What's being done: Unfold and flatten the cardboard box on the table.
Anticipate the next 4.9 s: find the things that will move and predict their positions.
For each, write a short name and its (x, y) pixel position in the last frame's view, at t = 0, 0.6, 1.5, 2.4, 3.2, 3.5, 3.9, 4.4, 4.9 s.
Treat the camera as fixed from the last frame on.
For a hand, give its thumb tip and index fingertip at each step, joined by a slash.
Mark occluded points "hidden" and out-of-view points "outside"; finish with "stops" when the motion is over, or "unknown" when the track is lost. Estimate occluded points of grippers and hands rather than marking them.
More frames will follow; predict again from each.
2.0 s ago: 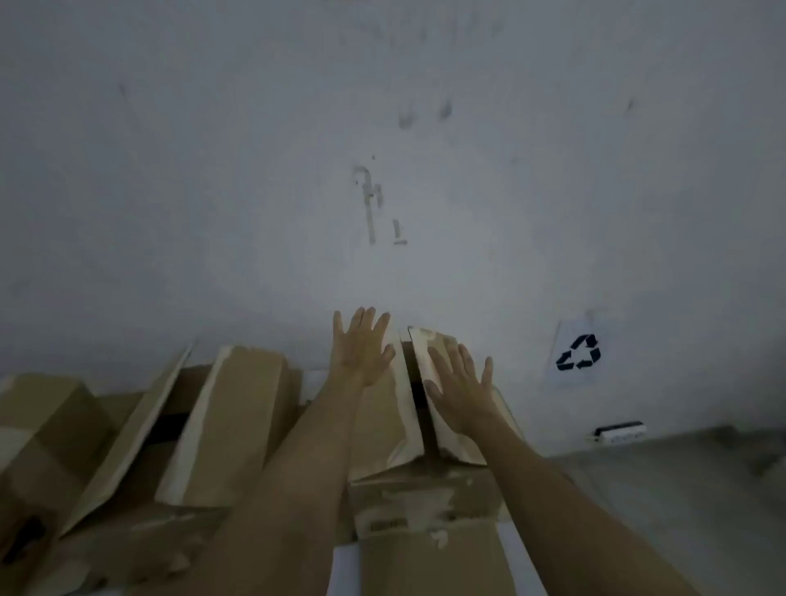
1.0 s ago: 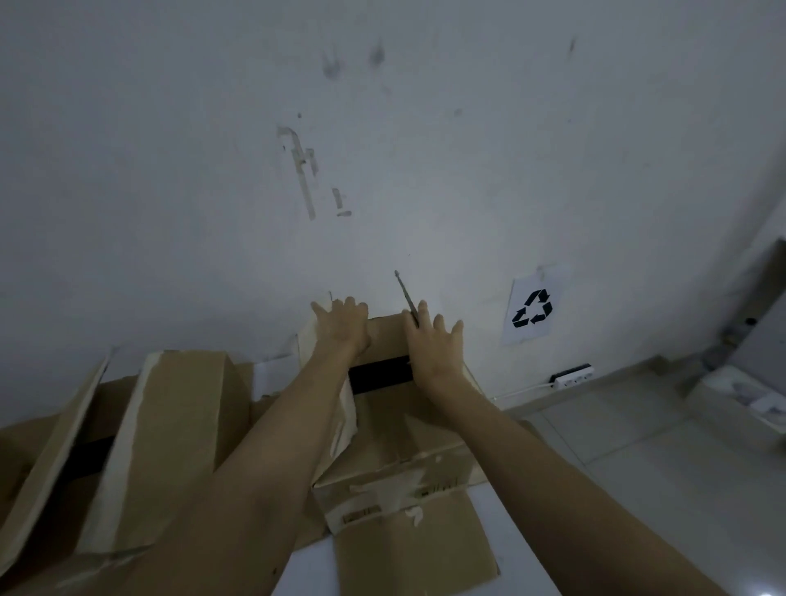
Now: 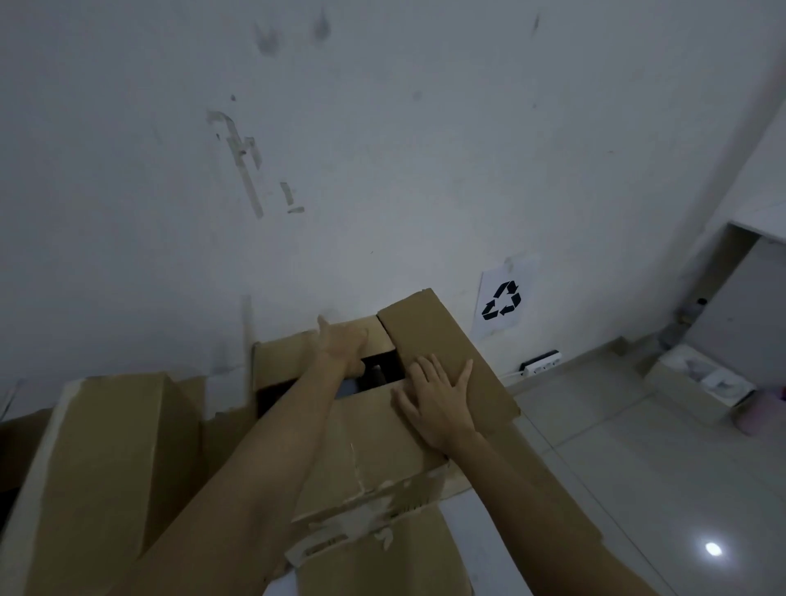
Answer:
brown cardboard box with torn white patches: (366, 442) (365, 438) (350, 433) (326, 449) (349, 478) (366, 474) (368, 476) (363, 471) (385, 459)
left hand: (357, 357)/(354, 339) (330, 295)/(337, 294) (287, 327)/(280, 281) (242, 314)/(242, 263) (330, 347)/(349, 333) (354, 349)/(368, 342) (391, 391)/(359, 341) (314, 406)/(315, 377) (310, 426)/(310, 390)
right hand: (400, 385)/(408, 376) (440, 386)/(436, 411) (438, 352)/(440, 310) (359, 332)/(363, 302) (373, 339)/(392, 289) (376, 379)/(371, 313) (371, 369)/(371, 322) (363, 364)/(372, 320) (349, 377)/(336, 349)

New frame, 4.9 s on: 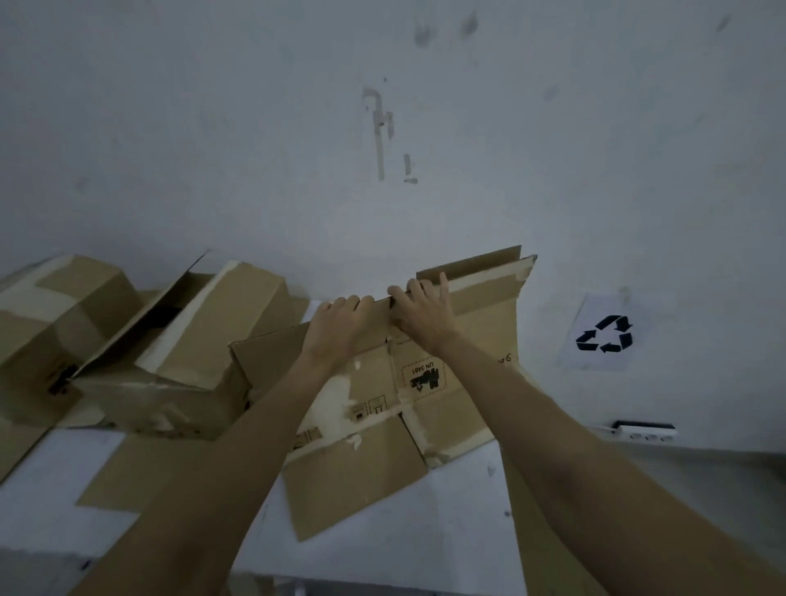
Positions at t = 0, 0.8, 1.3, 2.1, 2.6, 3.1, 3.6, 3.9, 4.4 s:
brown cardboard box with torn white patches: (395, 387) (413, 379) (445, 364) (447, 270) (457, 204) (420, 371) (403, 452) (399, 441) (395, 446)
left hand: (352, 338)/(361, 311) (338, 350)/(359, 313) (359, 339)/(347, 284) (402, 308)/(326, 292) (378, 210)/(289, 216) (344, 314)/(281, 272) (332, 388)/(319, 342) (331, 381)/(321, 346) (393, 424)/(369, 390)
right hand: (398, 320)/(396, 293) (411, 313)/(417, 298) (451, 274)/(461, 269) (568, 184)/(570, 193) (599, 131)/(600, 145) (511, 298)/(510, 302) (467, 390)/(477, 380) (465, 402)/(480, 378) (425, 413)/(441, 389)

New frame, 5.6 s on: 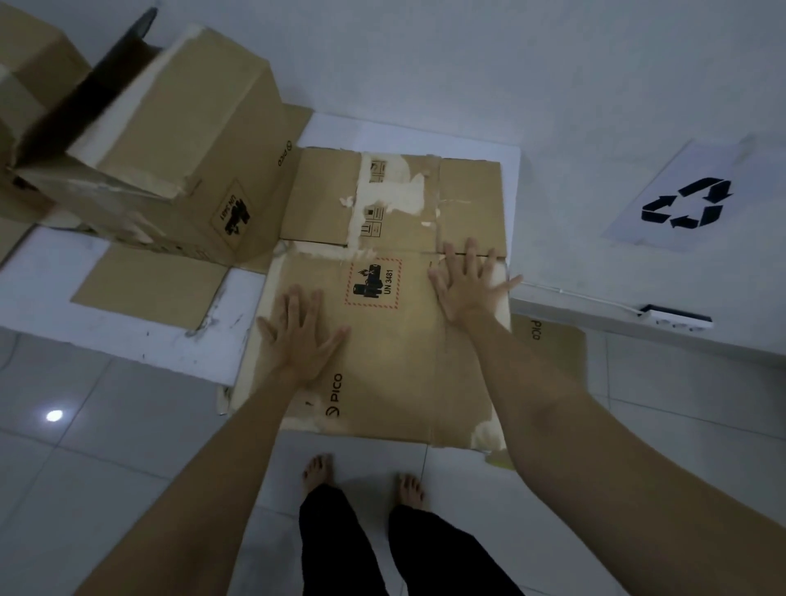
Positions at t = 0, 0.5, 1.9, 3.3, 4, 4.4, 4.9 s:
brown cardboard box with torn white patches: (387, 295) (389, 297) (472, 323) (552, 408) (535, 401) (534, 395) (544, 391)
left hand: (347, 326)/(314, 287) (332, 252)/(303, 225) (415, 251)/(395, 214) (519, 371)/(510, 353) (529, 399)/(512, 371) (527, 391)/(512, 364) (551, 369)/(539, 341)
right hand: (434, 270)/(451, 244) (458, 258)/(477, 237) (563, 283)/(586, 261) (596, 387)/(605, 374) (551, 406)/(564, 392) (550, 399)/(563, 385) (597, 384)/(607, 365)

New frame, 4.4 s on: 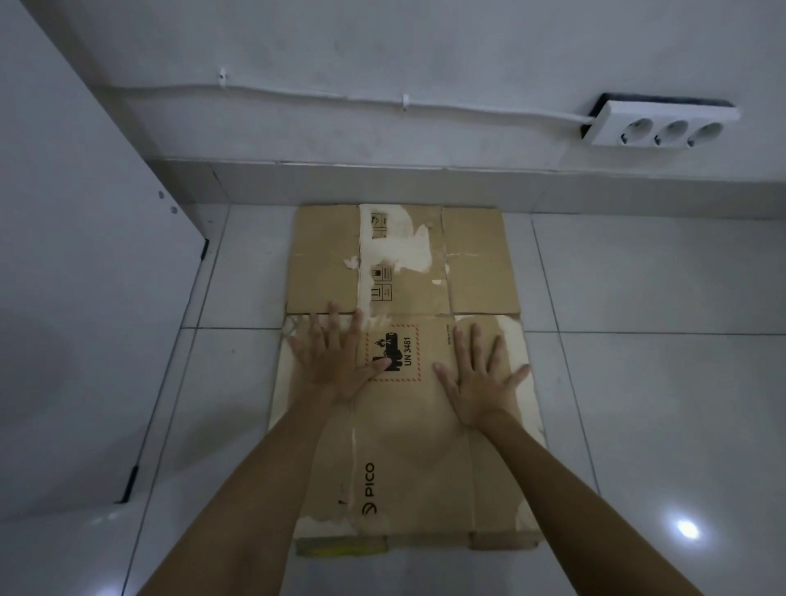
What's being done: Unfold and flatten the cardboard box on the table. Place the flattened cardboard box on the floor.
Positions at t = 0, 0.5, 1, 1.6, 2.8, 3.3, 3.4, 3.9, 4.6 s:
brown cardboard box with torn white patches: (405, 362) (397, 344) (397, 344) (397, 344) hidden hidden hidden hidden hidden
left hand: (390, 358)/(355, 308) (345, 248)/(302, 170) unknown
right hand: (439, 364)/(463, 327) (514, 267)/(535, 206) unknown

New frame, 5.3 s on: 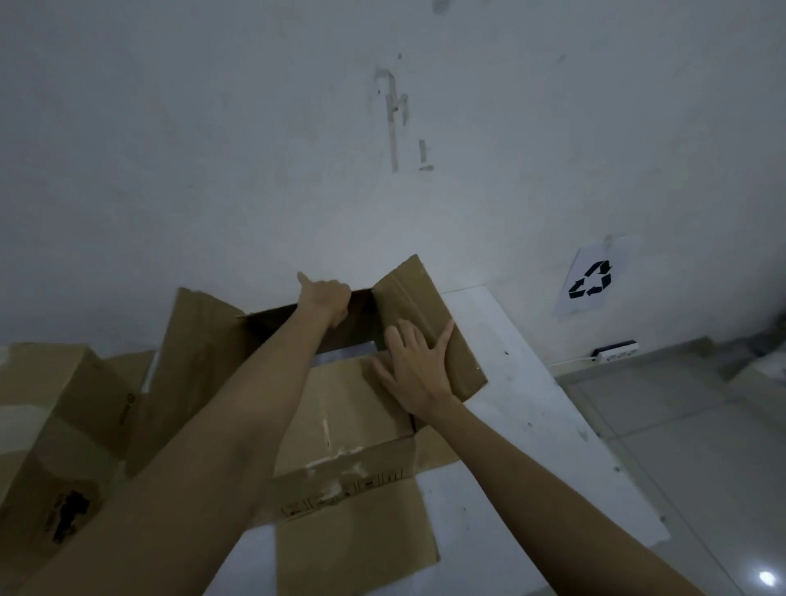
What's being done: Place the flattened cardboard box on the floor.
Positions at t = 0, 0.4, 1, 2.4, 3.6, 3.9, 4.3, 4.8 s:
brown cardboard box with white shipping labels: (332, 412) (334, 403) (342, 398) (308, 401) (394, 443) (401, 433) (393, 417) (427, 336)
left hand: (334, 302)/(334, 299) (335, 267)/(338, 264) (323, 289)/(317, 255) (294, 360)/(279, 341) (295, 378)/(295, 376) (334, 409)/(306, 372) (308, 396)/(300, 363) (322, 341)/(338, 322)
right hand: (371, 352)/(386, 342) (354, 373)/(371, 352) (374, 352)/(384, 341) (370, 318)/(372, 295) (388, 315)/(410, 289) (382, 339)/(397, 277) (395, 316)/(399, 289) (492, 268)/(475, 255)

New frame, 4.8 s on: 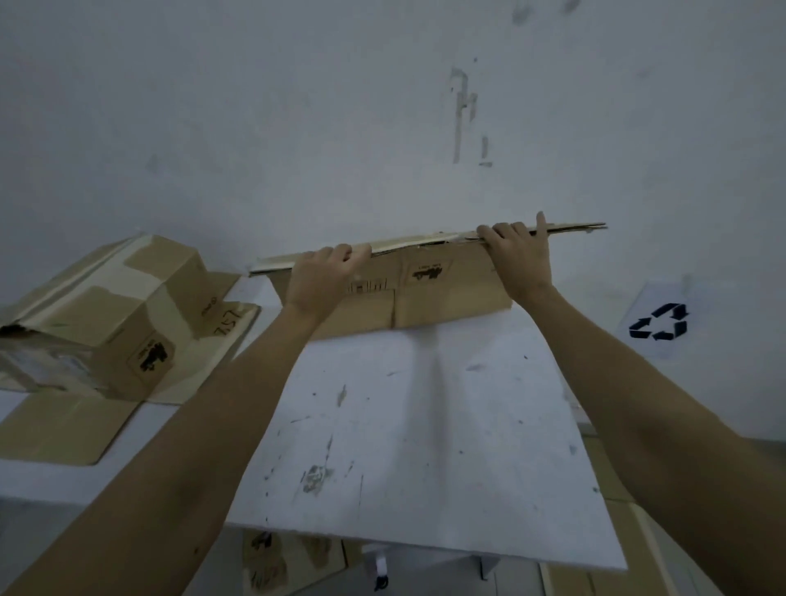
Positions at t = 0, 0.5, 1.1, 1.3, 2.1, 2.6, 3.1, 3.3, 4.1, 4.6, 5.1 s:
brown cardboard box with white shipping labels: (411, 276) (432, 329) (431, 390) (431, 392) (435, 393) (440, 395) (443, 398) (441, 405) (446, 435) (458, 448) (506, 460)
left hand: (338, 268)/(355, 259) (345, 380)/(374, 354) (370, 462)/(384, 428) (392, 493)/(381, 439) (422, 443)/(400, 400) (406, 401)/(391, 367) (430, 365)/(419, 336) (431, 361)/(413, 330) (434, 401)/(418, 367) (420, 409)/(387, 380) (454, 403)/(422, 385)
right hand: (508, 254)/(494, 238) (527, 395)/(495, 356) (482, 477)/(481, 434) (500, 451)/(496, 420) (467, 438)/(479, 410) (502, 430)/(501, 402) (447, 416)/(485, 409) (455, 424)/(486, 404) (449, 419)/(465, 394) (520, 435)/(546, 417) (563, 420)/(592, 405)

